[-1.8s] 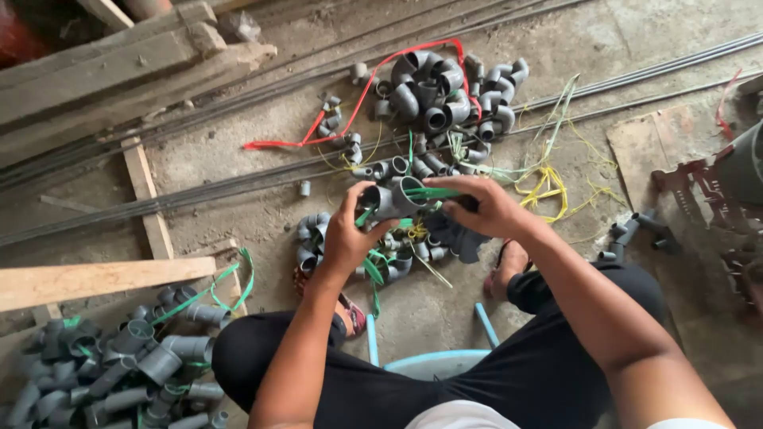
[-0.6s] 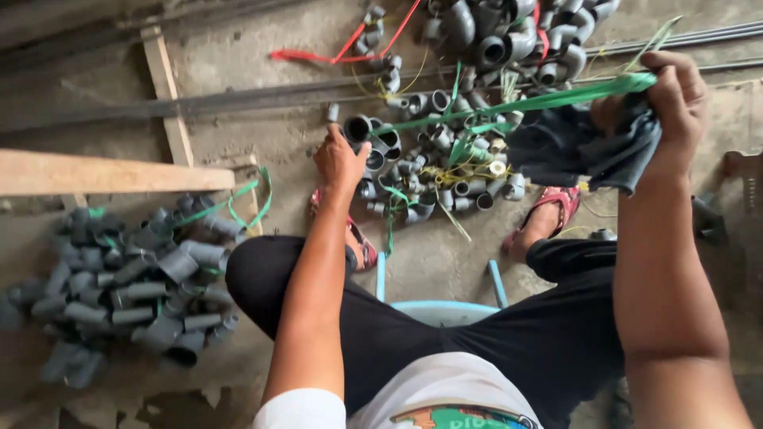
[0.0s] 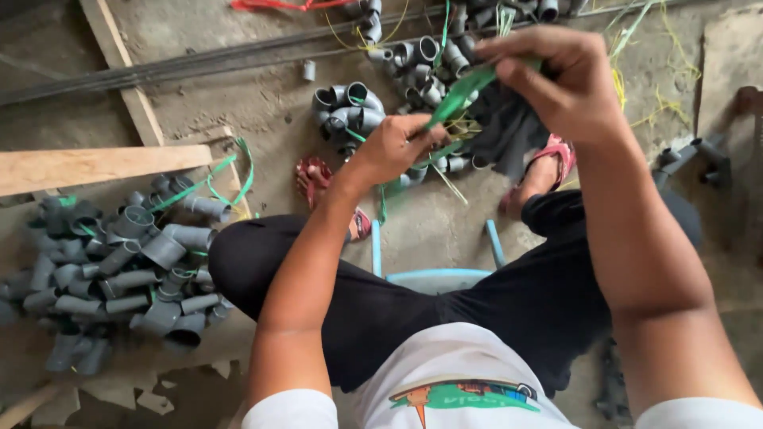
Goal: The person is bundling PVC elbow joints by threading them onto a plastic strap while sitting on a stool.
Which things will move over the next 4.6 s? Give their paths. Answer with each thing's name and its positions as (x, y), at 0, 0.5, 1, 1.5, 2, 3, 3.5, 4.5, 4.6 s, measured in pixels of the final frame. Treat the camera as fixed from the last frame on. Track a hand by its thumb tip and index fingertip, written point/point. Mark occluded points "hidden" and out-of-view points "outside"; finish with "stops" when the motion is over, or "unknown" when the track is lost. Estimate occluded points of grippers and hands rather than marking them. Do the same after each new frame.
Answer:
green plastic strap: (467, 86) (261, 114) (142, 146) (173, 133) (186, 124) (188, 134) (196, 114) (221, 101) (230, 97)
dark gray cloth rag: (507, 125) (506, 147) (471, 190) (428, 213) (457, 174) (462, 175) (424, 172) (446, 150) (436, 137)
strung bunch of gray PVC elbows: (351, 114) (352, 109) (318, 102) (319, 107) (332, 99) (330, 102) (337, 81) (342, 81) (345, 82)
small gray PVC elbow: (327, 100) (313, 93) (270, 115) (267, 119) (279, 127) (284, 143) (295, 115) (306, 118) (309, 120)
left hand: (445, 132)/(440, 151) (193, 70)/(234, 71) (39, 191)/(55, 173) (62, 122)/(93, 104) (75, 104)/(107, 94) (83, 108)/(122, 113) (96, 82)/(133, 63) (124, 59)/(177, 88) (120, 60)/(167, 45)
right hand: (496, 61)/(482, 48) (484, 108)/(470, 94) (435, 180)/(443, 163) (407, 195)/(407, 190) (439, 148)/(426, 135) (453, 147)/(464, 141) (370, 173)/(366, 161) (433, 106)/(432, 85) (420, 88)/(417, 70)

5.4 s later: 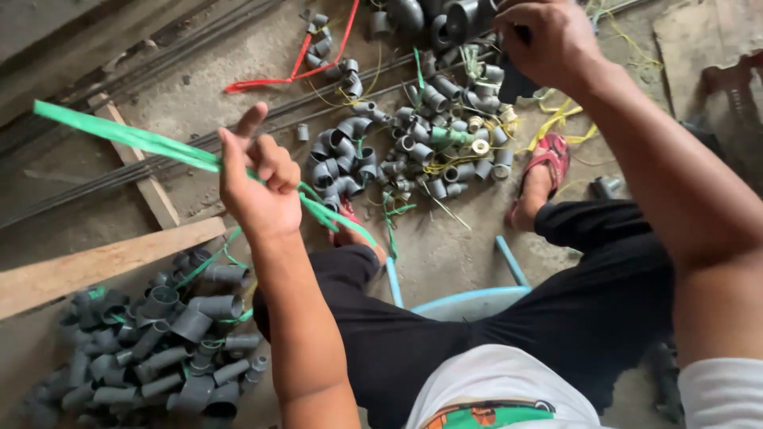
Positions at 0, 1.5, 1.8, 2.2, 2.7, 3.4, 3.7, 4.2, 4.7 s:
green plastic strap: (203, 158) (388, 102) (402, 96) (431, 102) (430, 122) (411, 128) (415, 139) (423, 140) (389, 133)
dark gray cloth rag: (517, 74) (429, 133) (428, 140) (446, 155) (450, 179) (445, 194) (466, 190) (453, 191) (441, 182)
large gray PVC elbow: (475, 17) (401, 143) (399, 146) (413, 151) (432, 158) (427, 165) (432, 171) (432, 173) (415, 151)
left hand: (221, 132)/(265, 105) (430, 143)/(420, 156) (423, 151)/(415, 160) (389, 195)/(387, 197) (421, 181)/(419, 178) (454, 167)/(433, 170) (467, 170)/(444, 172) (447, 182)/(420, 178) (413, 165)/(412, 171)
right hand: (506, 24)/(492, 27) (438, 123)/(465, 59) (440, 142)/(432, 120) (456, 109)/(453, 126) (434, 137)/(436, 120) (444, 127)/(448, 144) (449, 113)/(446, 123) (442, 137)/(447, 151) (448, 161)/(438, 117)

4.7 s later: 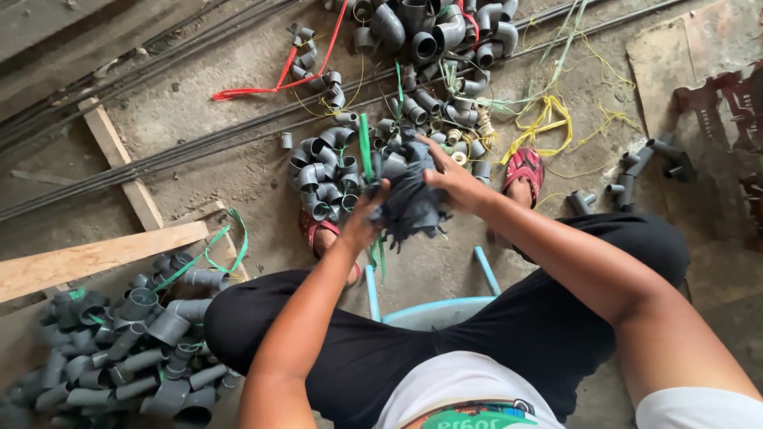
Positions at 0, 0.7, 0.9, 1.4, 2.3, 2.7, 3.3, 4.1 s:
green plastic strap: (366, 149) (384, 144) (386, 150) (367, 143) (389, 153) (366, 141) (386, 120) (398, 174)
dark gray cloth rag: (411, 197) (415, 180) (416, 191) (427, 168) (433, 171) (455, 126) (397, 163) (424, 147)
large gray PVC elbow: (391, 167) (398, 166) (405, 173) (395, 165) (395, 168) (389, 160) (367, 155) (413, 181)
left hand: (388, 180)/(389, 185) (410, 161)/(408, 186) (405, 177)/(397, 199) (400, 169)/(396, 193) (419, 180)/(400, 169) (392, 165)/(381, 170) (384, 170)/(389, 182) (438, 201)/(409, 188)
right hand: (415, 177)/(411, 135) (406, 196)/(410, 154) (408, 195)/(413, 163) (432, 147)/(436, 110) (425, 146)/(430, 163) (473, 85)/(473, 91) (416, 154)/(412, 116) (439, 139)/(437, 137)

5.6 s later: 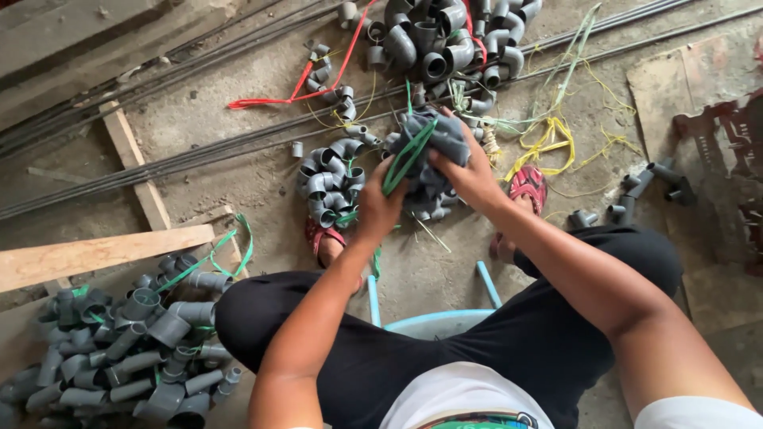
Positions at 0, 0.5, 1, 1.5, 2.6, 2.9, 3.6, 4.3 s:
green plastic strap: (408, 157) (398, 169) (403, 159) (366, 134) (385, 141) (331, 130) (399, 163) (378, 155)
dark gray cloth rag: (434, 157) (431, 183) (458, 154) (423, 175) (432, 173) (427, 162) (438, 198) (449, 186)
large gray PVC elbow: (411, 155) (409, 158) (411, 159) (400, 149) (403, 161) (365, 152) (403, 173) (385, 197)
left hand: (406, 180)/(394, 152) (397, 192)/(404, 163) (408, 184)/(388, 142) (381, 165)/(398, 179) (412, 170)/(398, 175) (362, 150)/(359, 158) (409, 189)/(408, 175) (393, 180)/(397, 163)
right hand: (426, 154)/(442, 107) (443, 185)/(432, 120) (474, 117)/(455, 123) (467, 159)/(464, 170) (403, 193)/(414, 164) (425, 173)/(430, 148) (433, 208)/(416, 174) (431, 225)/(420, 202)

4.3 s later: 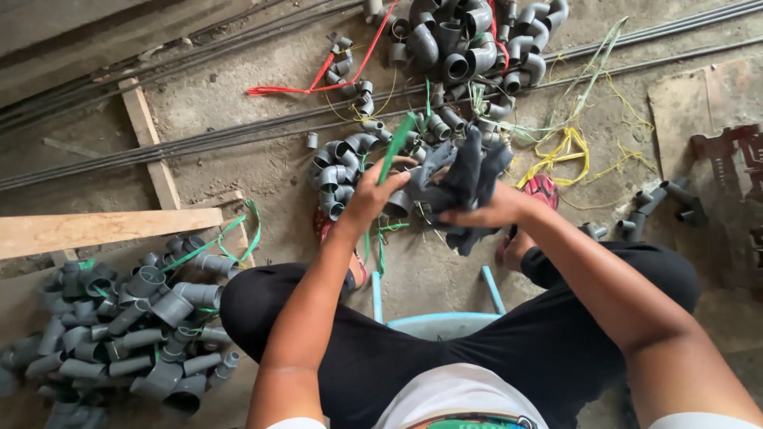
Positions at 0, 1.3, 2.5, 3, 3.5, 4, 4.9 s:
green plastic strap: (396, 148) (371, 122) (428, 202) (414, 150) (407, 148) (399, 132) (402, 160)
dark gray cloth rag: (465, 185) (485, 140) (469, 204) (444, 198) (469, 187) (434, 198) (479, 161)
large gray PVC elbow: (399, 191) (401, 160) (422, 184) (406, 194) (417, 162) (412, 163) (423, 181)
left hand: (409, 174)/(414, 157) (400, 140)/(393, 161) (426, 196)/(428, 168) (419, 170)/(421, 179) (430, 182)/(410, 147) (421, 160)/(418, 174) (437, 206)/(428, 156)
right hand: (444, 222)/(434, 199) (485, 154)/(480, 118) (467, 190)/(465, 193) (462, 226)/(437, 191) (466, 186)/(465, 174) (434, 220)/(428, 203) (468, 143)/(478, 146)

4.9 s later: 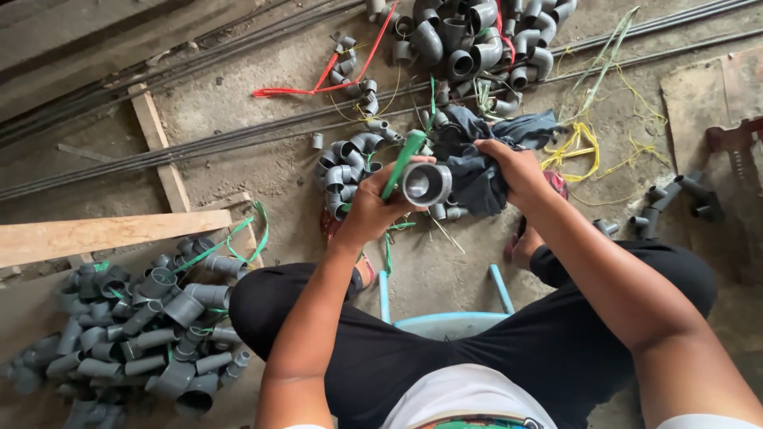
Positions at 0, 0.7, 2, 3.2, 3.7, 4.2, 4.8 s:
green plastic strap: (403, 163) (343, 126) (380, 136) (330, 132) (353, 136) (321, 133) (359, 131)
dark gray cloth rag: (483, 161) (474, 156) (450, 183) (492, 157) (475, 154) (485, 150) (488, 134)
large gray PVC elbow: (424, 184) (385, 155) (405, 150) (382, 137) (401, 149) (372, 137) (414, 169)
left hand: (439, 209)/(429, 158) (360, 147)/(407, 174) (416, 171)/(395, 160) (392, 160)/(395, 172) (411, 168)/(412, 184) (378, 161)/(370, 178) (403, 178)/(397, 198)
right hand: (472, 142)/(482, 145) (474, 207)/(479, 162) (446, 187)/(429, 132) (457, 177)/(455, 145) (421, 153)/(431, 130) (457, 171)/(476, 143) (443, 174)/(436, 128)

